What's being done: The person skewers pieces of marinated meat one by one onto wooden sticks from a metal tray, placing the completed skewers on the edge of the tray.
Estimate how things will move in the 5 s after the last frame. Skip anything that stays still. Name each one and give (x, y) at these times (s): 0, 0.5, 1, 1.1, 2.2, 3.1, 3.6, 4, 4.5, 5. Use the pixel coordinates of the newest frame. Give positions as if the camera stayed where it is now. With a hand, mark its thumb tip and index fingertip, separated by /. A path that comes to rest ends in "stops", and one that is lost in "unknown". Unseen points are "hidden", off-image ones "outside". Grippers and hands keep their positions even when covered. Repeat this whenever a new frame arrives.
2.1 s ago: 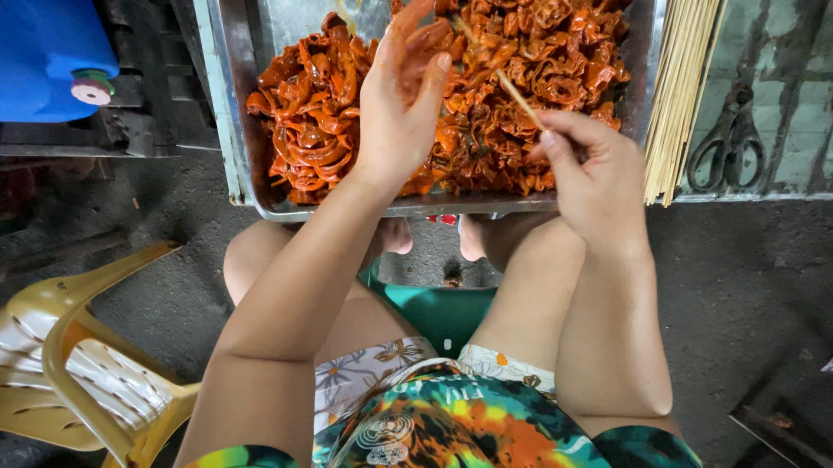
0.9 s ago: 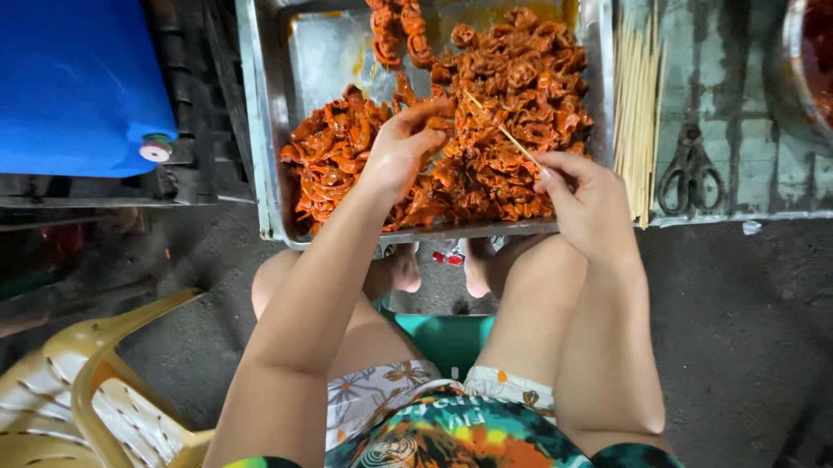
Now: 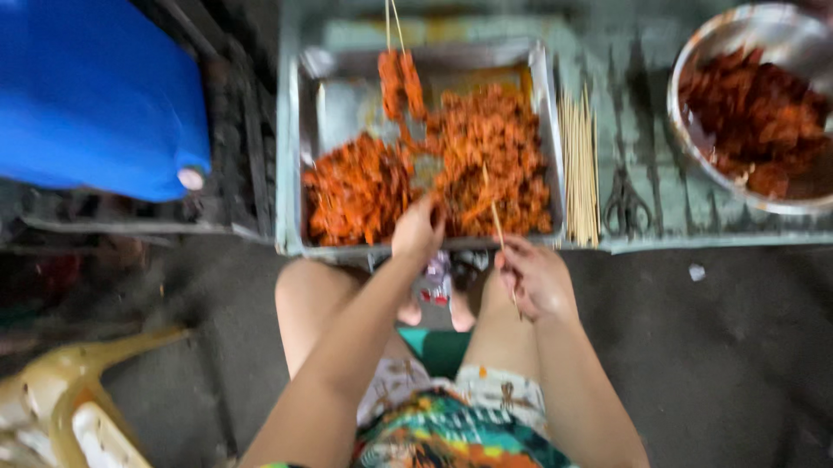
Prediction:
marinated meat strip: (474, 207) (459, 197) (462, 191) (463, 189) (467, 193) (470, 188) (470, 189) (472, 186) (477, 186) (451, 184)
left hand: (444, 212)/(436, 199) (443, 208)/(439, 198) (444, 201)/(440, 188) (444, 203)/(440, 190) (444, 205)/(440, 192) (447, 202)/(444, 190) (447, 202)/(444, 189) (449, 203)/(443, 190) (443, 195)/(438, 188) (435, 175)/(444, 171)
right hand: (508, 249)/(496, 241) (495, 237)/(486, 229) (499, 229)/(488, 220) (499, 231)/(490, 223) (502, 231)/(493, 224) (504, 228)/(494, 220) (504, 229)/(494, 219) (505, 228)/(495, 218) (511, 229)/(500, 219) (505, 233)/(498, 218)

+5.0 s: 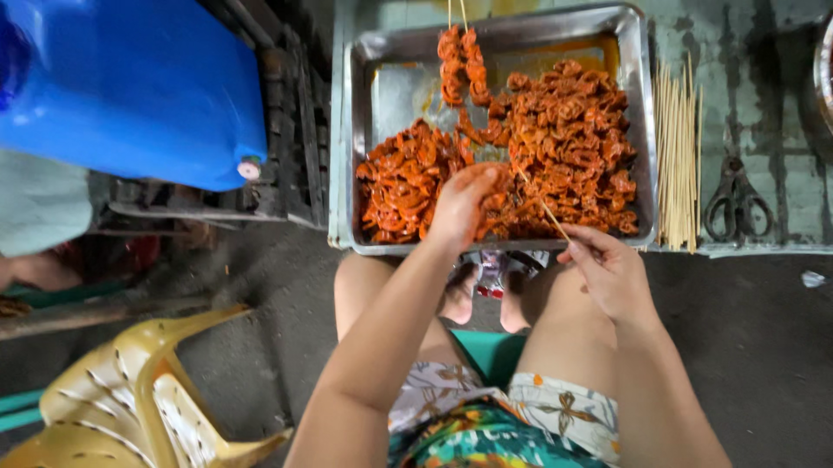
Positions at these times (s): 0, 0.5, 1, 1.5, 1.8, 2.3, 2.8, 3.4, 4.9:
wooden skewer: (560, 227) (579, 227) (575, 217) (570, 208) (570, 212) (572, 214) (560, 218) (560, 232) (562, 225)
marinated meat strip: (510, 185) (544, 175) (546, 181) (543, 176) (540, 186) (539, 176) (528, 174) (531, 182) (521, 197)
left hand: (492, 174)/(503, 169) (514, 175)/(525, 149) (504, 177)/(504, 176) (500, 171)/(513, 146) (488, 178)/(491, 170) (494, 163)/(488, 152) (491, 157)/(490, 148) (497, 182)/(504, 165) (499, 219)/(503, 203)
right hand: (571, 247)/(564, 227) (586, 245)/(582, 225) (585, 239)/(581, 221) (581, 236)/(576, 217) (580, 237)/(575, 218) (583, 235)/(576, 217) (575, 241)/(568, 221) (568, 251)/(562, 230) (669, 356)/(641, 324)

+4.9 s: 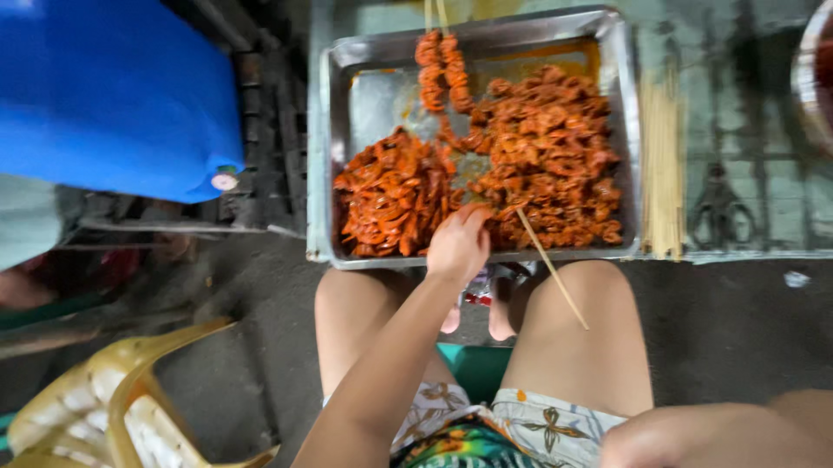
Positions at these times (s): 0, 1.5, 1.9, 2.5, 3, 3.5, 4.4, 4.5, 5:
wooden skewer: (543, 255) (543, 255) (528, 233) (544, 223) (534, 231) (537, 236) (545, 224) stops
marinated meat strip: (504, 207) (505, 211) (501, 207) (515, 192) (509, 187) (516, 185) (522, 190) (526, 189) (529, 182)
left hand: (482, 230)/(486, 214) (483, 229)/(484, 212) (481, 228)/(484, 210) (475, 191)/(477, 184) (492, 176)/(491, 166) (500, 192)/(509, 177) (504, 176)/(501, 161) (509, 171)/(505, 158) (514, 182)/(523, 175)
right hand: (630, 408)/(600, 375) (551, 278)/(540, 256) (533, 244)/(541, 241) (550, 247)/(550, 239) (545, 256)/(542, 241) (548, 260)/(543, 245) (552, 255)/(549, 240) stops

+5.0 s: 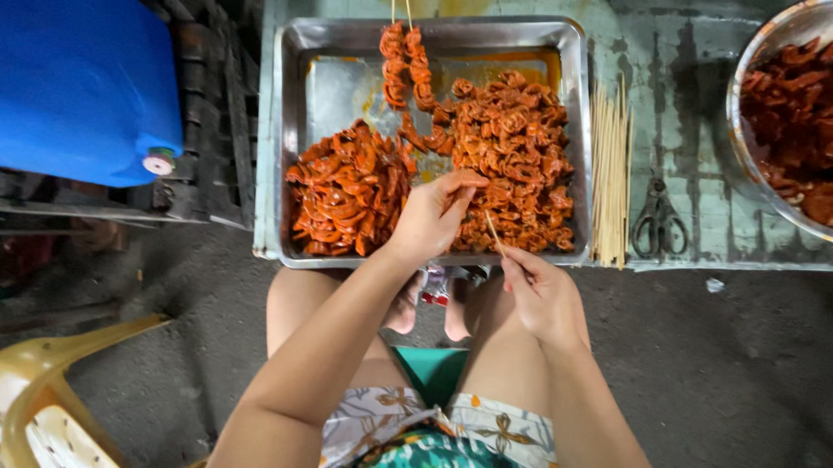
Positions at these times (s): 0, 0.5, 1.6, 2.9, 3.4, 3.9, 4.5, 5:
wooden skewer: (496, 238) (475, 233) (493, 213) (496, 208) (496, 205) (496, 208) (492, 218) (484, 226)
marinated meat strip: (482, 195) (465, 188) (497, 225) (497, 219) (497, 218) (500, 222) (495, 232) (491, 239)
marinated meat strip: hidden hidden hidden hidden (432, 161) (418, 184) (438, 198) (431, 198)
left hand: (467, 194)/(476, 187) (446, 171)/(462, 171) (397, 208)/(403, 172) (409, 177)/(418, 167) (436, 173)/(429, 167) (409, 196)/(410, 182) (442, 210)/(429, 191) (427, 191)/(441, 180)
right hand: (506, 266)/(502, 253) (490, 271)/(482, 263) (504, 258)/(497, 254) (504, 252)/(497, 248) (504, 251)/(497, 247) (505, 255)/(498, 251) (502, 263)/(496, 257) (502, 272)/(495, 262)

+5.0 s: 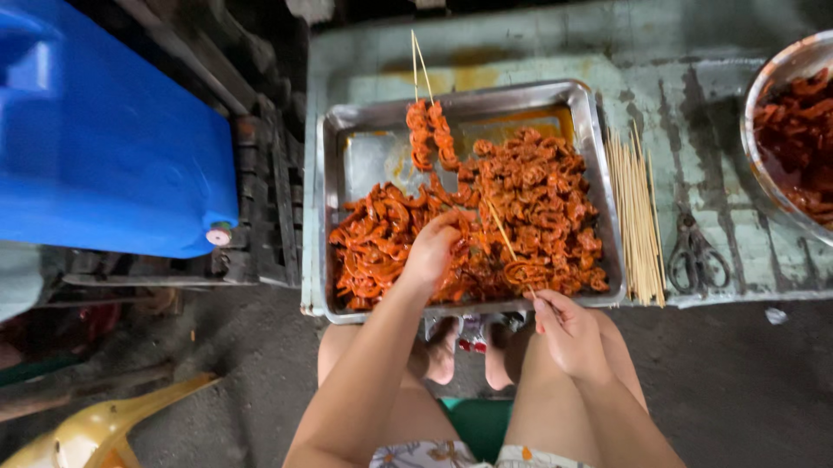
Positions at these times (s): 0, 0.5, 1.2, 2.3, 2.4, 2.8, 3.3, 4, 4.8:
wooden skewer: (515, 260) (506, 270) (504, 273) (513, 261) (513, 264) (507, 269) stops
marinated meat strip: (462, 237) (465, 230) (490, 231) (463, 211) (463, 213) (466, 218) (484, 232) (482, 232) (475, 231)
left hand: (458, 230)/(470, 219) (458, 227)/(467, 217) (471, 253)/(488, 228) (456, 204)/(466, 194) (454, 205)/(464, 193) (465, 215)/(469, 200) (477, 224)/(489, 221) (461, 219)/(464, 212) (467, 219)/(474, 214)

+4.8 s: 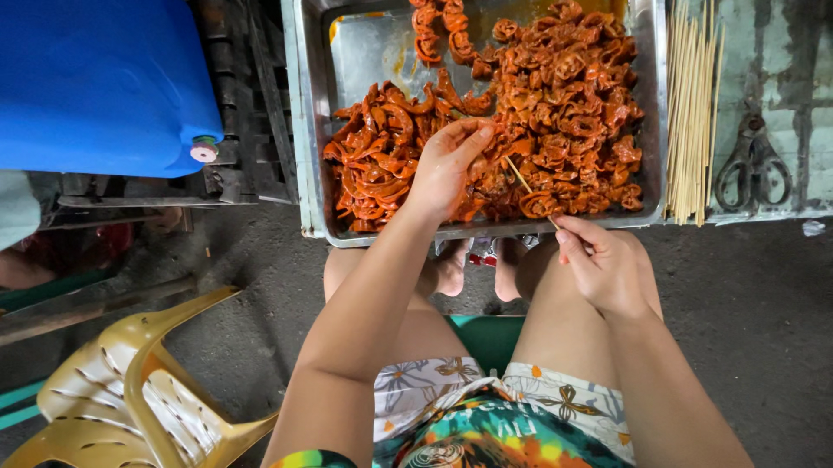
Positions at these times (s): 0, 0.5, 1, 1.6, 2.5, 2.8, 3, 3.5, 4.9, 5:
wooden skewer: (532, 194) (534, 185) (525, 177) (547, 167) (547, 173) (548, 165) (546, 165) (537, 174) (540, 167) (540, 166)
marinated meat strip: (539, 204) (541, 201) (537, 195) (554, 187) (552, 190) (554, 183) (552, 186) (546, 193) (548, 185) (547, 183)
marinated meat strip: (496, 144) (520, 168) (521, 169) (546, 163) (545, 166) (545, 159) (545, 161) (534, 168) (537, 161) (536, 158)
marinated meat strip: hidden hidden hidden hidden (444, 102) (454, 105) (453, 115) (481, 121) (479, 137) (479, 134)
left hand: (487, 129)/(495, 123) (521, 167)/(526, 158) (527, 172)/(522, 160) (444, 137)/(439, 126) (445, 111)/(436, 107) (444, 106)/(440, 90) (450, 111)/(459, 95) (472, 123)/(491, 119) (461, 144)/(467, 132) (458, 144)/(460, 135)
right hand: (561, 238)/(557, 222) (564, 237)/(556, 220) (558, 229)/(553, 212) (569, 225)/(562, 205) (567, 226)/(561, 210) (573, 223)/(565, 205) (571, 223)/(564, 207) (563, 227)/(559, 210) (567, 224)/(561, 202) (565, 219)/(560, 198)

